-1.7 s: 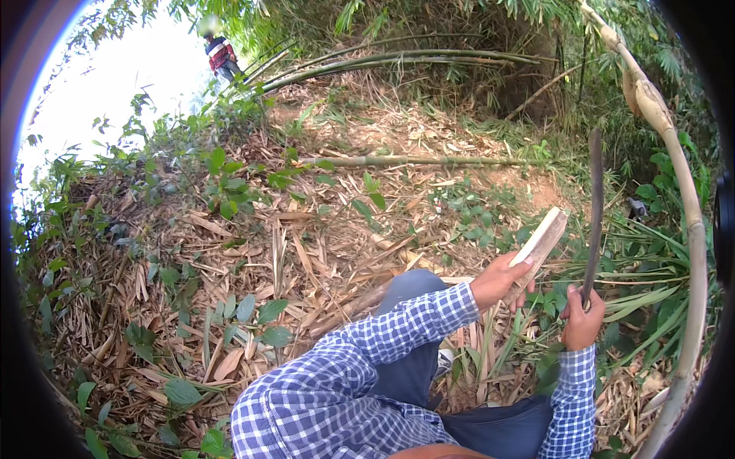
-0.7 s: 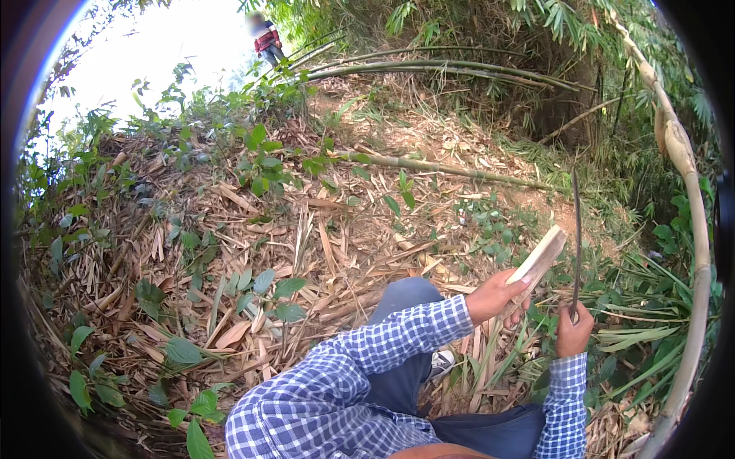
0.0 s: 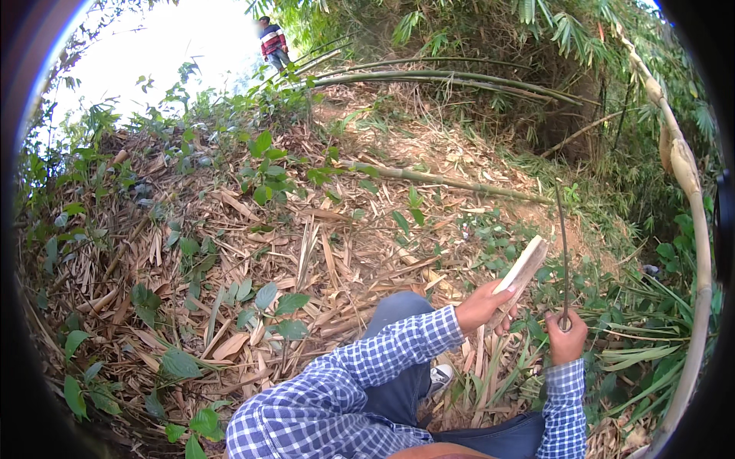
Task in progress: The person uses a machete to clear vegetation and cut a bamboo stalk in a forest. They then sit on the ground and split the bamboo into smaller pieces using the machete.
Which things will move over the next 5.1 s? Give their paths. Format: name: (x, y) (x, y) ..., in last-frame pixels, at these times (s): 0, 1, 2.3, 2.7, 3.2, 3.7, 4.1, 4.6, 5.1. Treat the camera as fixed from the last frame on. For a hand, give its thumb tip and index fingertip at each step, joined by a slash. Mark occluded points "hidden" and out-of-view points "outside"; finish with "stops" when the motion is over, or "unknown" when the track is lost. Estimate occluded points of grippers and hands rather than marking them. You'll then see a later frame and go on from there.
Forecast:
machete with orange handle: (566, 273) (547, 246) (511, 271) (496, 274) (527, 299) (528, 301) (527, 298) (522, 314) (535, 315)
short split bamboo piece: (519, 279) (475, 266) (491, 279) (504, 282) (528, 323) (530, 323) (525, 322) (553, 317) (533, 336)
left hand: (513, 287)/(519, 291) (475, 277)/(480, 279) (490, 291)/(493, 295) (500, 299)/(503, 301) (525, 337)/(531, 336) (528, 338)/(532, 335) (523, 335)/(526, 334) (531, 344)/(535, 342) (532, 348)/(539, 341)
right hand: (551, 315)/(556, 324) (531, 296)/(534, 302) (524, 315)/(529, 314) (525, 322)/(537, 313) (551, 342)/(562, 339) (565, 337)/(575, 337) (554, 350)/(565, 347) (555, 351)/(567, 347) (569, 352)/(582, 344)

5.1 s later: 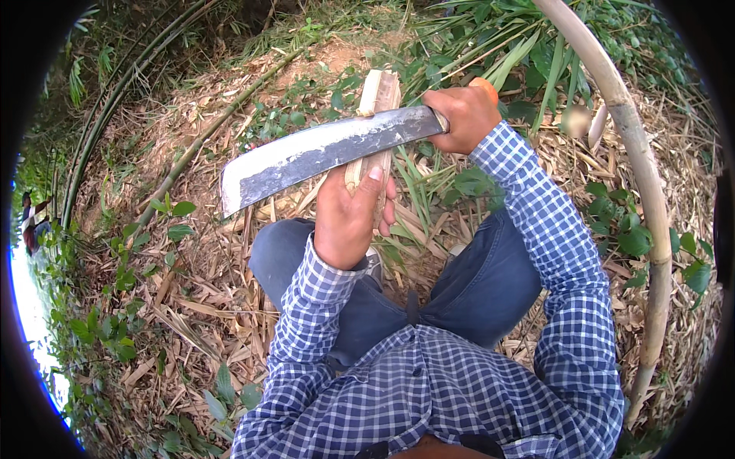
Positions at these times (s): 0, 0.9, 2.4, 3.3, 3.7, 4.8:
machete with orange handle: (356, 140) (423, 42) (325, 129) (326, 174) (334, 172) (386, 61)
short split bamboo piece: (370, 158) (255, 182) (323, 107) (343, 137) (363, 144) (358, 175)
left hand: (381, 169)/(382, 154) (261, 223)/(261, 217) (324, 157)/(323, 166) (360, 193)/(368, 181) (380, 192)/(389, 189) (378, 203)/(377, 186)
right hand: (429, 129)/(432, 110) (466, 90)/(473, 85) (383, 152)/(395, 140) (398, 181)/(403, 163) (414, 168)/(422, 154) (453, 118)/(462, 110)

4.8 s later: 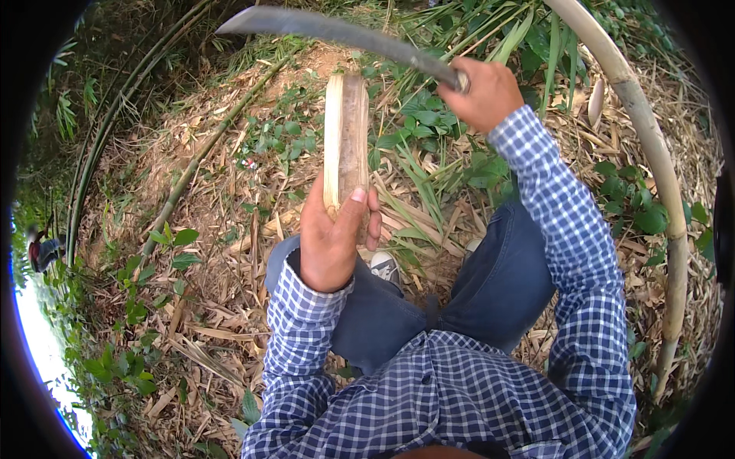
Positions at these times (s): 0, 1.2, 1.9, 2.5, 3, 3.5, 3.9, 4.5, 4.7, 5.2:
machete with orange handle: (373, 41) (364, 110) (323, 178) (339, 155) (322, 185) (332, 177) (356, 127) (314, 173) (314, 186) (330, 162)
short split bamboo piece: (346, 155) (361, 154) (340, 138) (343, 124) (324, 150) (333, 142) (334, 167) (323, 136) (330, 143) (337, 127)
left hand: (369, 184)/(368, 166) (375, 187)/(373, 161) (357, 186)/(361, 169) (365, 194)/(363, 167) (344, 197)/(344, 178) (351, 197)/(352, 175) (343, 199)/(347, 175) (342, 189)/(343, 168) (353, 193)/(351, 171) (352, 192)/(350, 169)
right hand: (449, 94)/(458, 86) (444, 97)/(450, 87) (401, 164)/(408, 148) (417, 127)/(427, 114) (401, 169)/(408, 153) (406, 158)/(413, 142) (429, 123)/(436, 110) (401, 157)/(411, 143) (399, 165)/(407, 148) (406, 145)/(414, 129)

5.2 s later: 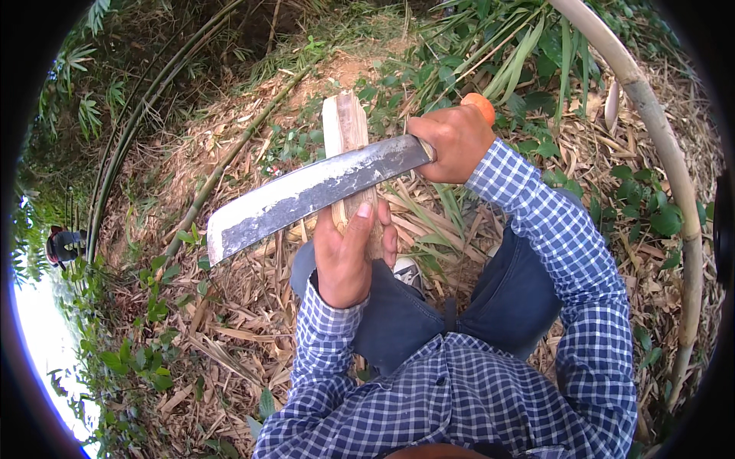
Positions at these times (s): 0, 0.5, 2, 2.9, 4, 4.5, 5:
machete with orange handle: (345, 176) (333, 144) (327, 191) (425, 34) (393, 36) (421, 31) outside
short split bamboo piece: (348, 145) (326, 177) (333, 156) (312, 202) (342, 170) (382, 153) (389, 144)
left hand: (364, 204)/(362, 182) (336, 209)/(341, 190) (358, 210)/(351, 186) (326, 238)/(324, 210) (354, 204)/(350, 174) (378, 182)/(387, 164) (356, 154)/(377, 144)
right hand: (415, 156)/(423, 140) (424, 143)/(434, 135) (408, 170)/(416, 153) (457, 87)/(461, 82) (418, 104)/(423, 106) (408, 96)/(405, 103) (404, 83)/(416, 97)

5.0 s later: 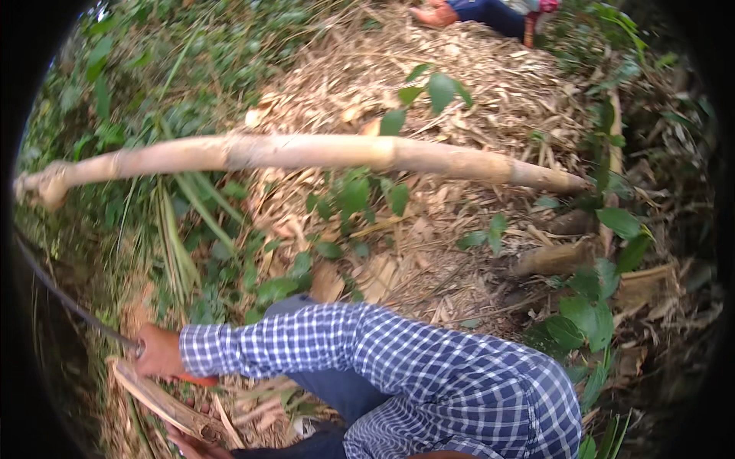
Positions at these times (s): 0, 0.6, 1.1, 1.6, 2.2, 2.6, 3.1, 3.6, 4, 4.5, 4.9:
machete with orange handle: (83, 313) (77, 291) (84, 293) (124, 286) (118, 274) (119, 264) (110, 247) (100, 369) (135, 414) (146, 417) outside
short split bamboo piece: (170, 407) (162, 365) (154, 352) (166, 346) (162, 340) (163, 332) (151, 345) (129, 403) (139, 423) outside outside
left hand: (167, 430)/(170, 407) (150, 405)/(156, 404) (238, 346)/(220, 317) (388, 332)/(380, 325) (337, 360)/(331, 345) (320, 373)/(314, 350) (157, 359)/(146, 341) (141, 408)/(142, 401) (154, 426)/(141, 413) outside/(164, 452) outside
right hand: (134, 370)/(148, 368) (140, 341)/(151, 337) (138, 332)/(151, 326) (150, 323)/(154, 317) (147, 317)/(151, 311) (148, 309)/(153, 307) (134, 311)/(138, 309) (153, 374)/(152, 361) (179, 396)/(174, 380) (188, 395)/(182, 381) (226, 436)/(212, 428)

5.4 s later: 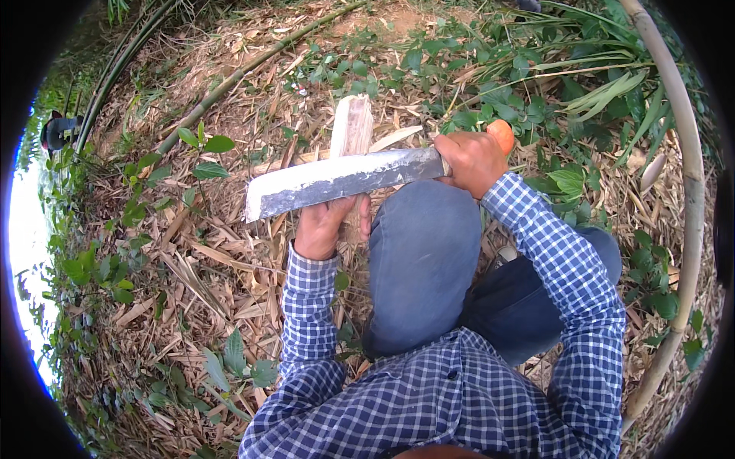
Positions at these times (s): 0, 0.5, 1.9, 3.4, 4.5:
machete with orange handle: (370, 171) (371, 169) (377, 160) (384, 151) (374, 162)
short split bamboo piece: (349, 147) (347, 141) (358, 130) (342, 200) (343, 186)
left hand: (354, 191)/(360, 178) (340, 170)/(365, 171) (346, 139)/(367, 141) (325, 212)/(350, 222) (329, 180)/(352, 181)
right hand: (435, 176)/(446, 152) (439, 179)/(447, 154) (438, 175)/(450, 153) (446, 170)/(463, 151) (441, 173)/(453, 149)

